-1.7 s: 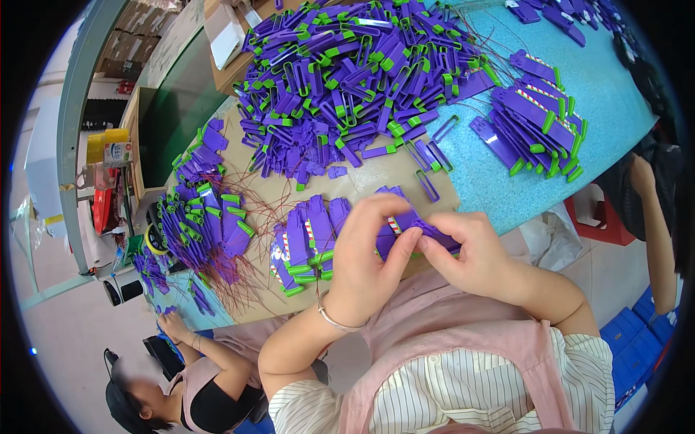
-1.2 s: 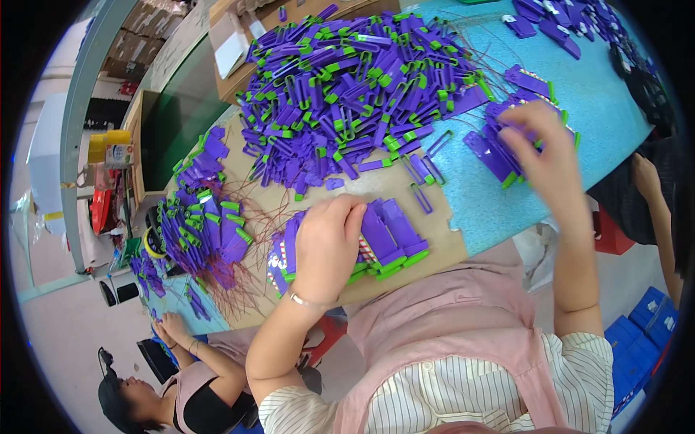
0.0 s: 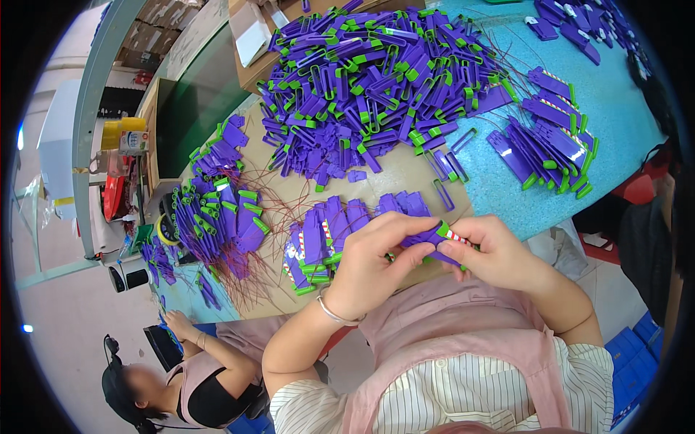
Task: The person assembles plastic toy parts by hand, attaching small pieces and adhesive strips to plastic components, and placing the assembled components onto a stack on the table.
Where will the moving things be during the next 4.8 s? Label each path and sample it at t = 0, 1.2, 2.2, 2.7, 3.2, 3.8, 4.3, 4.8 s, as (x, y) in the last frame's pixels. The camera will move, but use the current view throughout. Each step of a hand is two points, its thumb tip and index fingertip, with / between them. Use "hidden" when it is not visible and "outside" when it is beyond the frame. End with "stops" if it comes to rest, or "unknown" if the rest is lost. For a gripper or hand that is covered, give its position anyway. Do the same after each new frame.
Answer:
purple toy wing with green tip: (447, 245) (447, 243) (384, 231) stops
purple toy wing with green tip: hidden hidden (555, 151) (523, 178) (495, 195) (449, 243) (446, 237) (443, 243)
narrow purple and green clip: hidden hidden hidden hidden (421, 190) (433, 236) hidden hidden
left hand: (428, 250)/(429, 223) (426, 248)/(433, 225) (368, 198)/(370, 186) (422, 212)/(427, 205) (420, 208)/(417, 187) (431, 249)/(435, 228) (327, 199)/(340, 228) (365, 198)/(365, 183)
right hand: (437, 253)/(442, 262) (433, 250)/(430, 250) (562, 151)/(564, 141) (519, 175)/(524, 141) (502, 190)/(491, 167) (446, 256)/(441, 247) (442, 247)/(427, 219) (433, 249)/(432, 251)

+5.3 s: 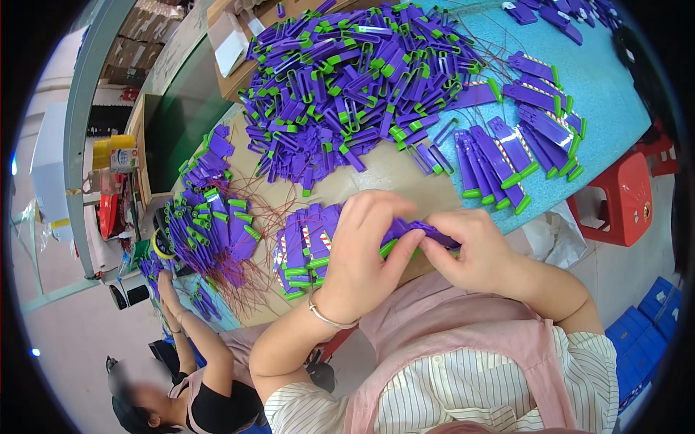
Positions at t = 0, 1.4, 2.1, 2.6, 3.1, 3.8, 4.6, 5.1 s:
purple toy wing with green tip: (494, 157) (439, 215) (422, 241) (433, 251) (435, 238) (444, 240) (407, 210) hidden
purple toy wing with green tip: (511, 190) (511, 190) (511, 190) (511, 190) (511, 190) (511, 190) (519, 183) (419, 269)
narrow purple and green clip: hidden (399, 198) (402, 239) hidden hidden hidden hidden hidden
narrow purple and green clip: hidden hidden hidden hidden (374, 163) (374, 163) (376, 163) (382, 258)
left hand: (412, 232)/(409, 211) (407, 217)/(399, 194) (421, 238)/(414, 234) (342, 162)/(331, 159) (357, 185)/(357, 176) (425, 237)/(418, 229) (380, 175)/(374, 163) (385, 259)/(378, 218)
right hand: (423, 245)/(434, 242) (445, 211)/(434, 219) (417, 256)/(398, 196) (424, 265)/(427, 247) (425, 246)/(418, 246) (431, 247)/(434, 243) (509, 197)/(514, 161) (435, 262)/(419, 269)

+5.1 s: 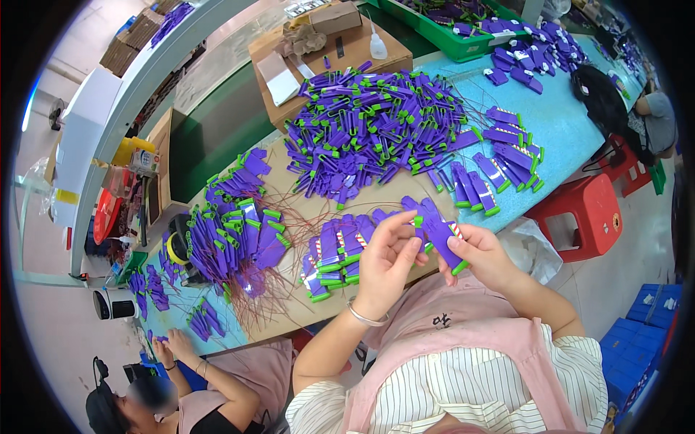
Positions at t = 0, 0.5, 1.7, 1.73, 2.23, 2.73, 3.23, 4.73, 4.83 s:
purple toy wing with green tip: (442, 241) (413, 260) (452, 208) (448, 209) (438, 238) (468, 204) (430, 151) (464, 163) (467, 187)
narrow purple and green clip: (419, 230) (391, 249) hidden hidden hidden hidden hidden hidden hidden
left hand: (415, 241)/(410, 211) (388, 264)/(389, 229) (378, 144)/(384, 175) (388, 153)/(394, 176) (374, 176)/(385, 205) (418, 151)/(435, 143) (344, 151)/(345, 135) (379, 180)/(376, 172) (383, 193)/(379, 186)
right hand: (451, 238)/(439, 249) (411, 259)/(412, 271) (451, 215)/(436, 183) (450, 216)/(436, 182) (450, 236)/(434, 230) (462, 210)/(467, 205) (423, 149)/(417, 150) (459, 156)/(448, 157) (461, 179)/(451, 183)

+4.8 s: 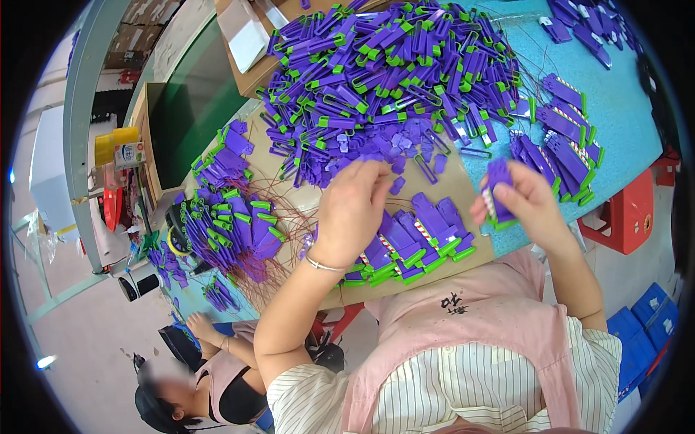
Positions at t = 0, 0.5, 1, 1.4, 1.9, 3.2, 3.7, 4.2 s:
purple toy wing with green tip: (500, 195) (463, 236) (459, 238) (415, 255) (402, 253) hidden hidden hidden
purple toy wing with green tip: hidden (539, 164) (539, 164) (539, 164) (530, 168) (479, 228) (471, 238) (487, 261)
narrow purple and green clip: (425, 168) (425, 168) (425, 168) (425, 168) hidden (458, 215) hidden hidden
left hand: (390, 183)/(384, 175) (430, 236)/(444, 214) (442, 235)/(440, 217) (399, 226)/(402, 222) (409, 182)/(422, 168) (449, 229)/(454, 194) (439, 211)/(439, 231) (438, 174)/(439, 162)
right hand: (494, 188)/(480, 185) (451, 246)/(444, 248) (449, 248)/(456, 241) (484, 231)/(483, 217) (532, 187)/(535, 163) (469, 237)/(467, 242) (463, 260)/(451, 200) (471, 270)/(472, 256)

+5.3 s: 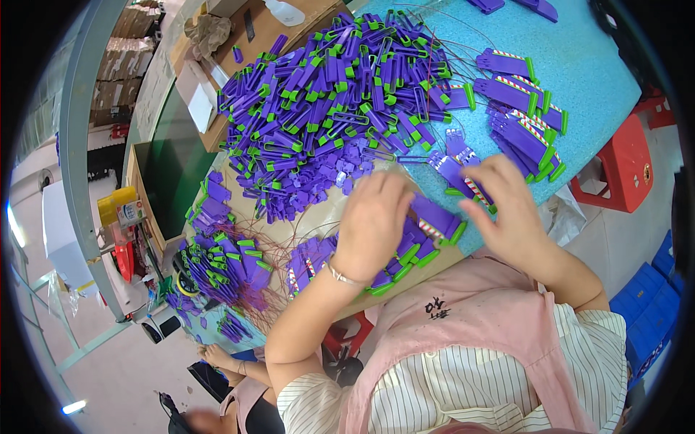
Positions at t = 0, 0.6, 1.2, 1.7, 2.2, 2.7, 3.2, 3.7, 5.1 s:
purple toy wing with green tip: (478, 184) (450, 197) (428, 225) (416, 251) (431, 235) (434, 227) (443, 232) (425, 217) hidden
purple toy wing with green tip: (448, 171) (448, 171) (448, 171) (448, 171) (448, 171) (448, 171) (448, 171) (454, 184) (402, 244)
narrow purple and green clip: hidden (396, 189) (409, 224) hidden hidden hidden hidden hidden hidden
left hand: (404, 195)/(404, 185) (405, 193)/(380, 170) (417, 239)/(414, 219) (368, 181)/(362, 193) (365, 189)/(360, 174) (412, 233)/(409, 222) (424, 233)/(418, 225) (403, 168)/(405, 159) (338, 190)/(332, 208)
right hand: (466, 208)/(470, 177) (462, 190)/(451, 206) (424, 243)/(408, 203) (425, 265)/(409, 238) (422, 249)/(419, 248) (425, 237)/(428, 233) (433, 241)/(443, 238) (458, 202)/(456, 169) (417, 254)/(403, 230)

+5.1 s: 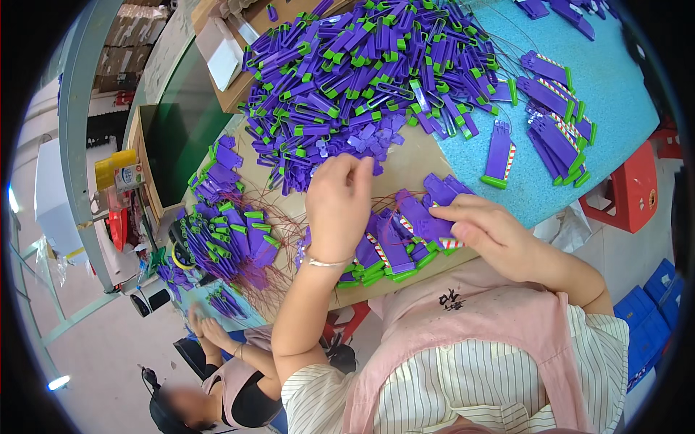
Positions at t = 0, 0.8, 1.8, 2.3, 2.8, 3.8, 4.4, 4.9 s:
purple toy wing with green tip: (439, 229) (452, 224) (451, 202) hidden hidden hidden hidden hidden
purple toy wing with green tip: (498, 154) (498, 154) (501, 150) (471, 191) (450, 217) (459, 231) (456, 214) (470, 221)
narrow purple and green clip: hidden hidden hidden (422, 161) (427, 210) hidden hidden hidden
left hand: (370, 165)/(361, 184) (429, 221)/(432, 206) (418, 122)/(401, 116) (422, 164)/(409, 143) (429, 228)/(429, 198) (375, 149)/(379, 137) (436, 218)/(438, 185) (440, 213)/(437, 206)
right hand: (449, 241)/(437, 215) (443, 235)/(444, 228) (495, 159)/(512, 113) (476, 187)/(465, 205) (449, 222)/(456, 238) (452, 236)/(449, 218) (446, 230)/(449, 222) (459, 232)/(465, 226)

